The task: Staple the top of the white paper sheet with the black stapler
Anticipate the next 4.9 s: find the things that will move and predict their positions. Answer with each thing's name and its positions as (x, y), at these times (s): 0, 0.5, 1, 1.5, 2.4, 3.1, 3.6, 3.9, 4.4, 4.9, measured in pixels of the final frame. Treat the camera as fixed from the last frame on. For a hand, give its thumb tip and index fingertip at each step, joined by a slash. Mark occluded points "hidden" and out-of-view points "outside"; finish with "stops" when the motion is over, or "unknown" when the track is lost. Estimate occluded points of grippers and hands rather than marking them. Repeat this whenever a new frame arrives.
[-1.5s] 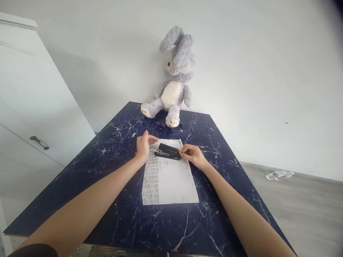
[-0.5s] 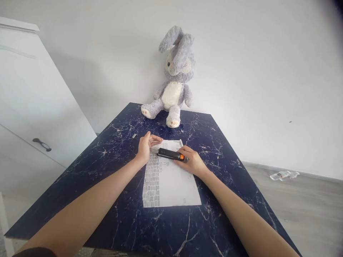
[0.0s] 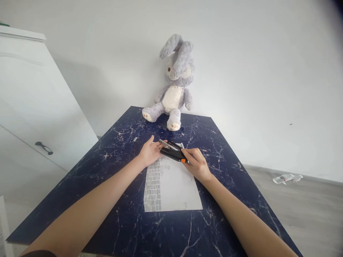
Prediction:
strip of silver staples: (136, 139) (136, 139) (136, 139) (136, 139) (136, 139) (134, 138) (141, 137) (155, 140) (151, 146) (152, 147)
strip of silver staples: hidden (159, 144) (150, 135) (185, 154) (174, 160) (201, 146) stops
left hand: (155, 134)/(166, 141) (157, 137)/(164, 139) (150, 134)/(150, 131) (169, 153)/(165, 151) (169, 156)/(169, 157) (133, 135)/(131, 137) (140, 138)/(141, 137) (154, 140)/(157, 138) (159, 147)/(162, 143) (160, 153)/(159, 149)
right hand: (185, 159)/(180, 150) (186, 156)/(181, 149) (180, 156)/(182, 151) (176, 161)/(179, 150) (181, 162)/(176, 161) (203, 149)/(201, 148) (205, 148)/(203, 145) (186, 153)/(183, 147) (178, 162)/(175, 151) (178, 162)/(174, 152)

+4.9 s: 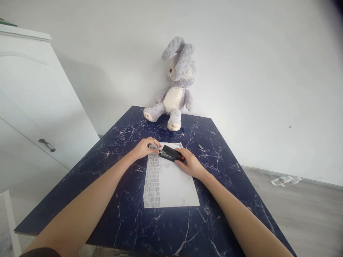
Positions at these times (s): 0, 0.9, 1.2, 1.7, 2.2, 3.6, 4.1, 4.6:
black stapler with orange button: (171, 154) (172, 155) (172, 155) (173, 155) (179, 152) (194, 147) (189, 153) (192, 153)
left hand: (161, 152)/(160, 148) (160, 153)/(160, 151) (161, 153)/(160, 151) (161, 153)/(161, 151) (159, 156)/(164, 152) (169, 162)/(171, 158) (171, 168)/(182, 163) (171, 170)/(185, 164)
right hand: (177, 161)/(174, 151) (177, 161)/(175, 152) (177, 161)/(175, 152) (179, 159)/(176, 152) (185, 153)/(183, 147) (199, 148)/(197, 143) (194, 153)/(191, 149) (190, 153)/(189, 148)

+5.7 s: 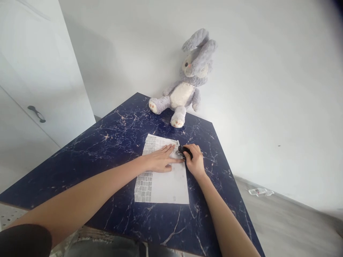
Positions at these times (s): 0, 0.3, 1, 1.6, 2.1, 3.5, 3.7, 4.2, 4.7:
black stapler with orange button: (185, 151) (184, 152) (186, 153) (187, 150) (169, 156) (175, 161) (174, 161) (175, 155) (173, 149)
left hand: (171, 168)/(184, 161) (172, 169)/(184, 163) (171, 170)/(175, 166) (171, 168)/(181, 161) (167, 147)/(174, 147) (169, 137)/(175, 138) (170, 137)/(176, 139) (170, 135)/(173, 137) (173, 144)/(172, 140)
right hand: (187, 151)/(183, 148) (184, 151)/(181, 147) (173, 154)/(172, 144) (189, 150)/(186, 142) (176, 156)/(177, 142) (190, 166)/(179, 153) (192, 167)/(181, 154) (182, 161)/(175, 149) (180, 157)/(172, 150)

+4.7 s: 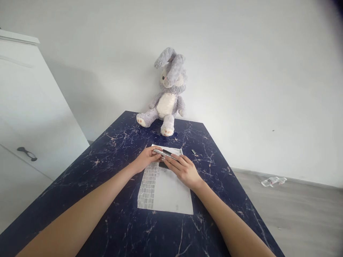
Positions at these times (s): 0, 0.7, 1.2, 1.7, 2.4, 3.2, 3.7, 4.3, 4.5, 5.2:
black stapler with orange button: (167, 159) (171, 161) (174, 164) (170, 171) (125, 172) (125, 172) (125, 172) (125, 172) (125, 172) (161, 167)
left hand: (163, 155)/(163, 151) (164, 154)/(160, 153) (160, 156)/(171, 154) (163, 173)/(167, 163) (142, 139)/(145, 145) (57, 138)/(68, 148) (74, 134)/(79, 145) (92, 133)/(93, 143) (99, 133)/(97, 143) (148, 157)/(153, 155)
right hand: (173, 167)/(162, 162) (174, 166)/(169, 158) (176, 171)/(173, 162) (169, 180)/(165, 167) (208, 180)/(196, 171) (120, 152)/(128, 142) (121, 149)/(117, 146) (143, 161)/(137, 156) (149, 154)/(144, 152) (164, 173)/(159, 162)

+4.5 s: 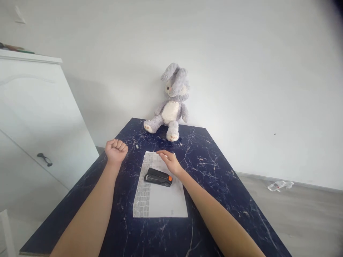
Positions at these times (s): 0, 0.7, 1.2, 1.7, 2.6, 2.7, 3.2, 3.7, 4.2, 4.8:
black stapler with orange button: (159, 177) (170, 170) (171, 169) (171, 169) (169, 161) (168, 161) (170, 167) (166, 165) (170, 168) (170, 168)
strip of silver staples: (137, 146) (137, 146) (137, 146) (137, 146) (137, 146) (137, 146) (137, 146) (137, 146) (143, 147) (151, 147)
left hand: (115, 139)/(113, 147) (157, 160)/(161, 158) (153, 153)/(157, 151) (155, 151)/(159, 155) (160, 152)/(165, 153) (161, 154)/(164, 154) (154, 150)/(152, 143) (170, 178)/(165, 163) (142, 150)/(142, 146) (151, 149)/(153, 146)
right hand: (159, 157)/(154, 156) (173, 175)/(168, 165) (180, 166)/(172, 161) (176, 172)/(170, 162) (176, 167)/(169, 162) (174, 170)/(166, 165) (171, 170)/(171, 164) (168, 177)/(163, 172) (194, 156)/(192, 156) (186, 156)/(185, 151)

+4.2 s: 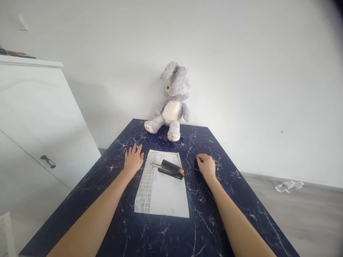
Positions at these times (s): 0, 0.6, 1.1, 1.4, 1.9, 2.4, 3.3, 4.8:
black stapler with orange button: (171, 169) (171, 169) (169, 168) (169, 168) (169, 168) (177, 167) (193, 160) (188, 164)
strip of silver staples: (144, 148) (152, 149) (153, 164) (153, 165) (152, 165) hidden hidden hidden
left hand: (142, 152)/(142, 147) (151, 151)/(153, 148) (160, 165)/(163, 163) (160, 168)/(162, 168) (160, 169)/(162, 169) (160, 169)/(163, 167) (167, 176)/(170, 163) (173, 185)/(177, 179)
right hand: (196, 157)/(193, 157) (187, 157)/(186, 152) (171, 172)/(167, 161) (171, 173)/(167, 161) (171, 173)/(167, 162) (176, 170)/(175, 161) (189, 160)/(191, 154) (174, 163)/(173, 158)

